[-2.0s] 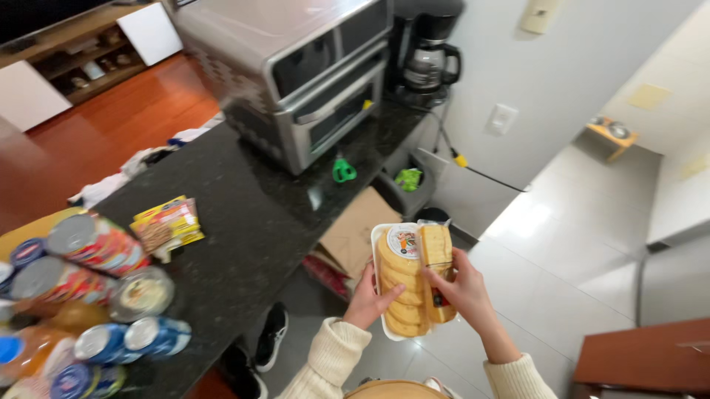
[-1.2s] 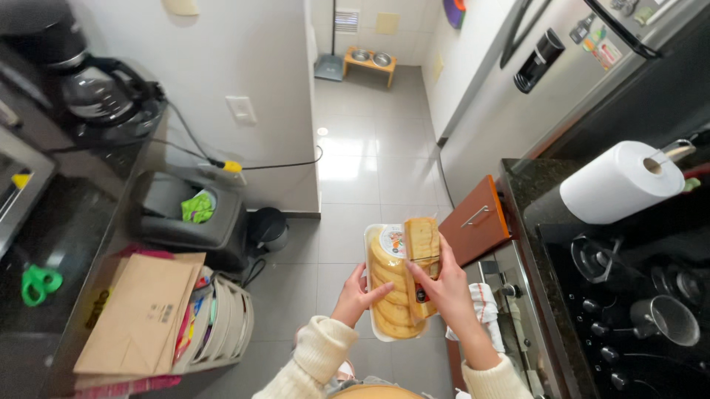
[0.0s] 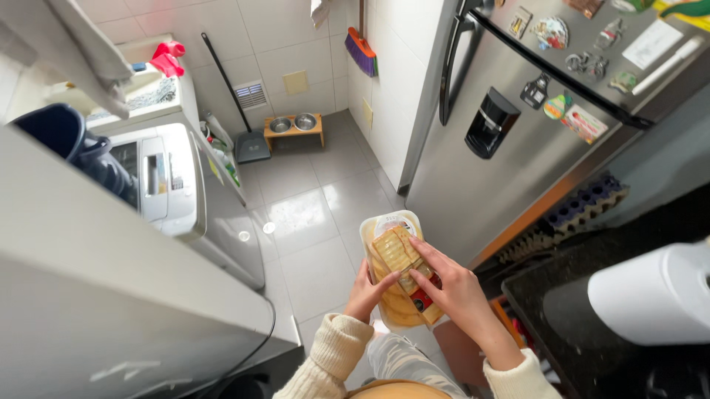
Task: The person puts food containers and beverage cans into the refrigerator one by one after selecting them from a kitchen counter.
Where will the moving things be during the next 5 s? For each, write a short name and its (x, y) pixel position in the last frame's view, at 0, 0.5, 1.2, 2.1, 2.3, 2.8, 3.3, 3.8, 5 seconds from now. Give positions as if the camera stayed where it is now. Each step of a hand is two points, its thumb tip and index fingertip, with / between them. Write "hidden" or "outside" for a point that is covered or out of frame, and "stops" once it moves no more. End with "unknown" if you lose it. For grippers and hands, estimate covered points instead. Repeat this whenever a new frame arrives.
white tray of yellow arepas: (396, 269) (358, 156) (346, 72) (400, 10) (405, 13) (405, 22) (396, 41) (384, 54) (399, 100)
cheese slice pack with red label: (407, 273) (364, 166) (345, 83) (393, 19) (396, 21) (394, 26) (386, 43) (376, 55) (390, 98)
steel refrigerator door with water dispenser: (499, 161) (499, 161) (499, 161) (506, 162) (504, 164) (489, 170) (483, 194) (454, 183) (466, 260)
left hand: (400, 272)/(385, 251) (351, 142)/(350, 155) (350, 72)/(346, 75) (401, 9)/(404, 16) (403, 11)/(410, 18) (397, 15)/(412, 25) (388, 34)/(405, 46) (375, 46)/(397, 61) (391, 89)/(412, 107)
right hand: (412, 275)/(411, 240) (367, 163)/(365, 145) (353, 58)/(356, 49) (457, 4)/(460, 17) outside/(464, 14) (451, 10)/(447, 22) (422, 55)/(422, 80) (377, 44)/(387, 34) (386, 147)/(402, 130)

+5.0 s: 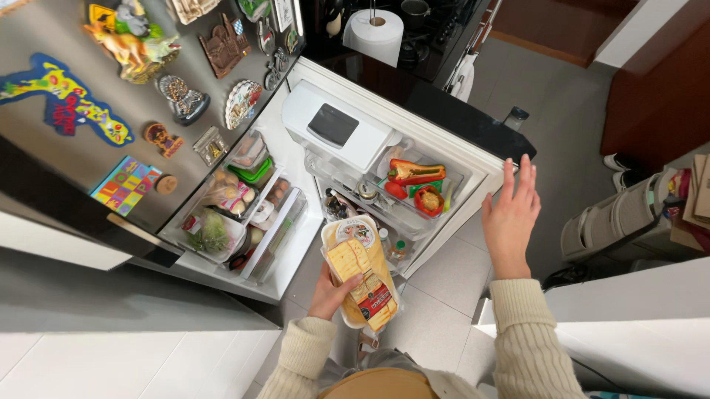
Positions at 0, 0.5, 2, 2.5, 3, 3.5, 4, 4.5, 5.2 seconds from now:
white tray of yellow arepas: (359, 269) (351, 244) (322, 238) (319, 236) (282, 216) (238, 181) (208, 157) (159, 179) hidden
cheese slice pack with red label: (362, 284) (348, 245) (323, 153) (333, 153) (315, 161) stops
left hand: (370, 278)/(343, 259) (362, 254)/(338, 232) (323, 238)/(312, 231) (313, 237)/(308, 232) (274, 215)/(265, 217) (251, 194)/(225, 185) (209, 160)/(193, 164) (139, 189)/(135, 189) (172, 204)/(158, 204)
right hand: (491, 197)/(509, 161) (470, 191)/(482, 183) (339, 175)/(334, 161) (367, 182)/(344, 158) (312, 211)/(313, 200) (268, 190)/(266, 178) (261, 193)/(257, 181) (260, 199)/(253, 186) (272, 209)/(265, 199)

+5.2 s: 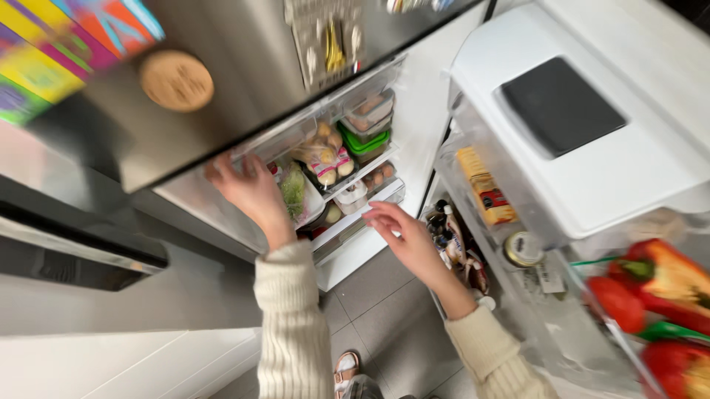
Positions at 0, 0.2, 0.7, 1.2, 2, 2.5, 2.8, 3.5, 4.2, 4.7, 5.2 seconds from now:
steel refrigerator door with water dispenser: (566, 216) (566, 216) (566, 216) (544, 237) (391, 222) (385, 212) (388, 211) (388, 211) hidden hidden hidden
left hand: (244, 158)/(226, 151) (332, 238)/(324, 215) outside outside (235, 375)/(239, 376) outside outside outside outside outside outside
right hand: (372, 224)/(367, 205) (405, 264)/(395, 247) outside outside outside/(300, 384) (185, 330)/(214, 301) (299, 338)/(305, 295) outside unknown

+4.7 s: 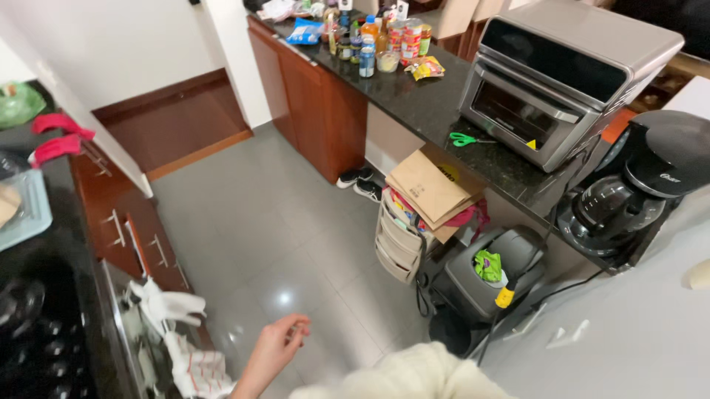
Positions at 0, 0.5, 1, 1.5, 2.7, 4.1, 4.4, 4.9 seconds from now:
round clear plastic container of cheese: (387, 61) (387, 61) (387, 61) (387, 61) (387, 61) (360, 38) (357, 39) (340, 31)
left hand: (301, 332)/(311, 324) (263, 209)/(271, 203) (308, 135)/(312, 133) (320, 61)/(326, 66) (354, 30)/(359, 27) (353, 21)/(350, 18) (352, 19)/(347, 10) (338, 15)/(329, 9)

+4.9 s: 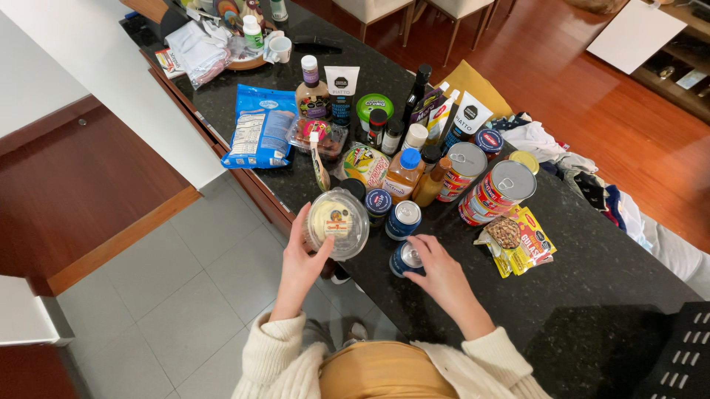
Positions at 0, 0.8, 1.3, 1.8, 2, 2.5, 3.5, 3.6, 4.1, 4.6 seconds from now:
round clear plastic container of cheese: (336, 225) (326, 229) (318, 229) (312, 233) (312, 244) (303, 265) outside outside outside outside
pesto jar with blue lid: (377, 206) (377, 206) (366, 217) (360, 229) (361, 229) (376, 253) outside outside outside outside
blue beverage can: (407, 257) (442, 241) (442, 241) (442, 241) (442, 241) (442, 241) hidden hidden hidden hidden
left hand: (333, 235)/(308, 200) (328, 236)/(302, 206) (320, 237)/(292, 207) (315, 242)/(286, 213) (315, 255)/(283, 227) (294, 280)/(263, 249) outside outside outside unknown
right hand: (408, 276)/(410, 240) (375, 218)/(380, 186) (365, 235)/(366, 201) (349, 248)/(358, 213) (348, 249)/(359, 214) (362, 271)/(374, 230) outside outside outside outside

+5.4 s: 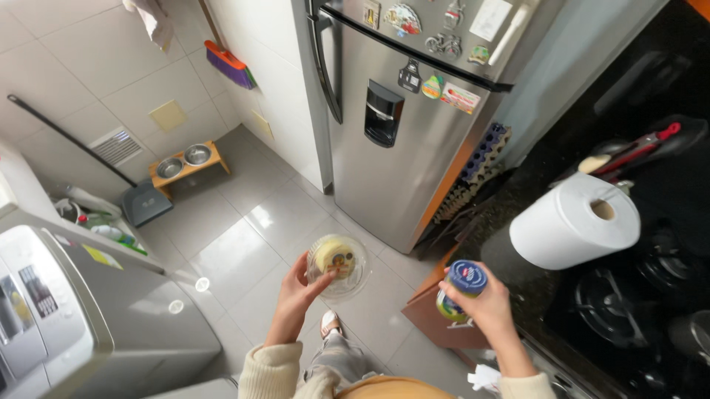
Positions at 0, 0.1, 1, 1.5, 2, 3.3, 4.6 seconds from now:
steel refrigerator door with water dispenser: (394, 150) (394, 150) (394, 150) (394, 150) (378, 123) (350, 101) (316, 113)
round clear plastic container of cheese: (337, 266) (322, 228) (265, 86) (288, 39) (302, 36) (258, 94) (258, 118)
pesto jar with blue lid: (460, 288) (451, 255) (339, 85) (335, 62) (321, 88) (255, 151) (226, 177)
left hand: (336, 273)/(327, 249) (320, 234)/(311, 214) (261, 89)/(259, 79) (283, 45)/(292, 35) (291, 44)/(311, 34) (247, 100)/(268, 92) (251, 112)/(280, 121)
right hand: (443, 288)/(454, 275) (431, 255)/(446, 242) (323, 81)/(337, 78) (325, 59)/(334, 57) (316, 79)/(328, 87) (253, 138)/(269, 151) (220, 162)/(241, 176)

